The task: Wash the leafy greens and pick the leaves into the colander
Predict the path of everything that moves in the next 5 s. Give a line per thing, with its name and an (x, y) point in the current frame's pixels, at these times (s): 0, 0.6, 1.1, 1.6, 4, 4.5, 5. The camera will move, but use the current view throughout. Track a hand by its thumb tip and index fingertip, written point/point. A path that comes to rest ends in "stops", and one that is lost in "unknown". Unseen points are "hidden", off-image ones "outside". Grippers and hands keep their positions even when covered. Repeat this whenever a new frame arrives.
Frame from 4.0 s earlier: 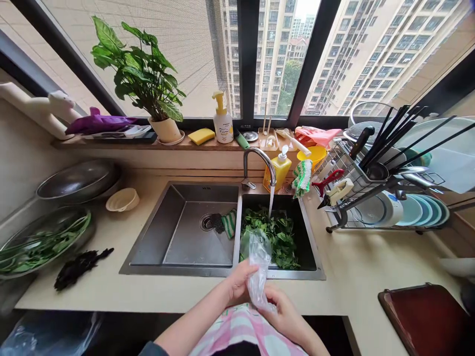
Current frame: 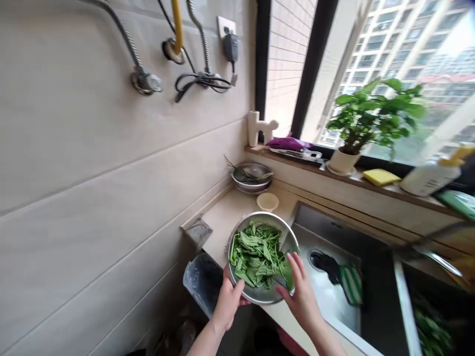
perforated steel colander: (263, 258) outside outside outside (312, 259) stops
small batch of leafy greens: (258, 256) (418, 348) hidden hidden hidden hidden hidden
clump of dark purple leaves: (240, 244) (240, 244) (240, 244) (240, 244) (240, 239) (229, 253) (267, 286)
left hand: (246, 278)/(238, 263) outside/(373, 324) outside/(474, 325) outside/(470, 345) (254, 238)/(234, 233) (236, 250)/(230, 246) (272, 284)/(270, 272)
right hand: (282, 286)/(289, 257) outside/(457, 354) outside outside unknown

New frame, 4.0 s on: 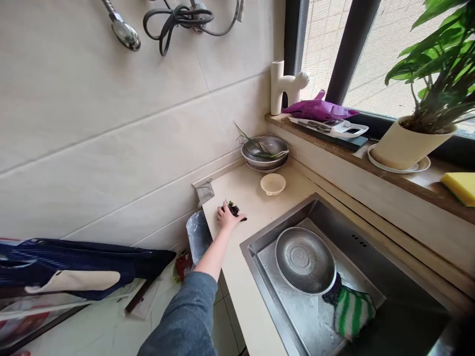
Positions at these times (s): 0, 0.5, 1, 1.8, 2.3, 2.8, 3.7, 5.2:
clump of dark purple leaves: (233, 211) (217, 218) (231, 258) (235, 235) (231, 185) stops
left hand: (241, 214)/(224, 203) (216, 217)/(215, 212) (222, 258)/(230, 248) (230, 233)/(231, 232) (233, 193)/(227, 187) outside outside outside

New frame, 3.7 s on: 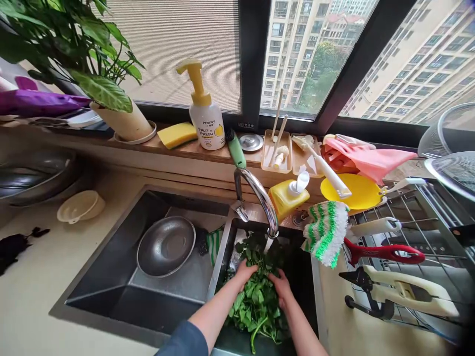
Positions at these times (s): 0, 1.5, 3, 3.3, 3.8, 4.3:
large pile of leafy greens: (258, 297) (253, 284) outside stops
left hand: (260, 263)/(258, 259) (251, 278)/(252, 267) (251, 266)/(252, 269) (246, 274)/(247, 277) (243, 278)/(242, 287) (241, 289)/(242, 292)
right hand: (268, 269)/(272, 264) (262, 255)/(261, 252) (266, 267)/(265, 270) (263, 272)/(262, 272) (269, 300)/(268, 302) (250, 291)/(250, 294)

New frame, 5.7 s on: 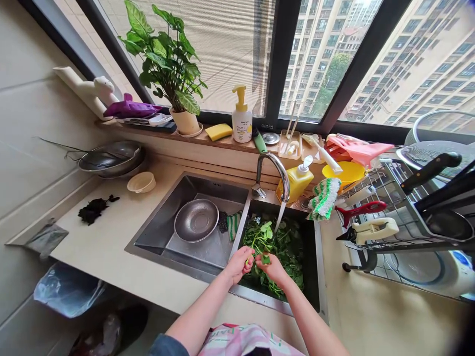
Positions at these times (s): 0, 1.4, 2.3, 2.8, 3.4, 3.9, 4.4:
large pile of leafy greens: (273, 257) (268, 248) (269, 242) (267, 244) (268, 246) (269, 240) (271, 238)
left hand: (254, 249)/(253, 253) (272, 258)/(268, 249) (264, 271)/(266, 255) (263, 236)/(267, 234) (264, 268)/(264, 248) (260, 265)/(263, 258) (259, 249)/(256, 232)
right hand: (254, 262)/(254, 261) (277, 240)/(278, 234) (276, 275)/(273, 264) (272, 250)/(270, 241) (273, 252)/(275, 245) (278, 265)/(278, 252) (292, 247)/(297, 235)

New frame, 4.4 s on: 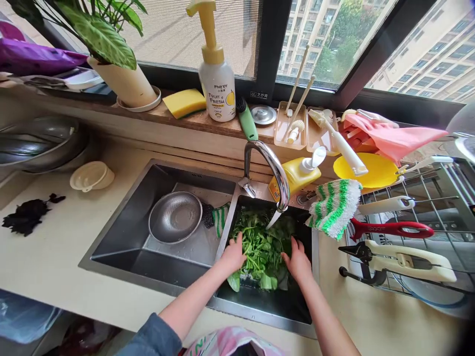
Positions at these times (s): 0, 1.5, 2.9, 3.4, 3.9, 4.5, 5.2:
left hand: (247, 255)/(244, 233) (255, 259)/(261, 250) (260, 248)/(259, 232) (254, 269)/(257, 252) (250, 278)/(258, 256) (252, 199)/(255, 183) (252, 227)/(263, 209)
right hand: (285, 249)/(291, 235) (265, 239)/(267, 236) (269, 256)/(271, 243) (261, 240)/(263, 227) (266, 270)/(265, 254) (268, 259)/(267, 248) (289, 257)/(285, 256)

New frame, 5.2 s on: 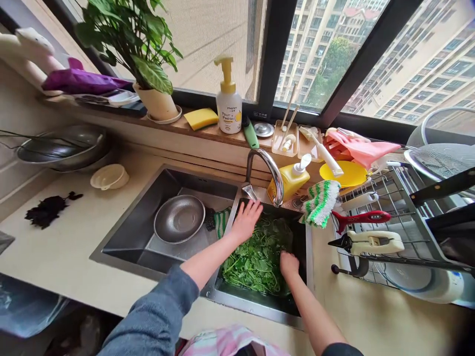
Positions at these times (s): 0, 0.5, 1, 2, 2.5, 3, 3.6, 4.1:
left hand: (251, 225)/(262, 209) (262, 275)/(267, 268) (240, 262)/(238, 259) (244, 262)/(238, 262) (243, 261)/(239, 264) (243, 261)/(241, 266) (249, 269)/(246, 272) (244, 273)/(241, 269)
right hand: (285, 258)/(281, 258) (266, 274)/(265, 276) (249, 282)/(249, 272) (248, 276)/(247, 276) (251, 276)/(249, 279) (248, 275)/(247, 276) (251, 271)/(250, 276) (248, 277)/(245, 273)

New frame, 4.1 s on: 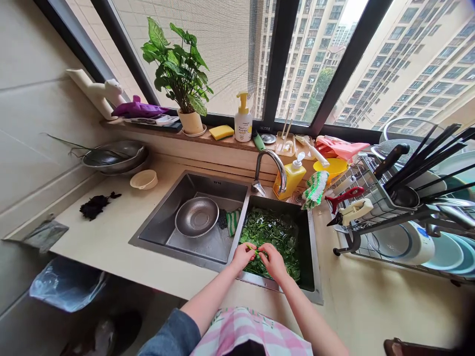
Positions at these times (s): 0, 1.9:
left hand: (258, 251)/(255, 249) (259, 256)/(260, 258)

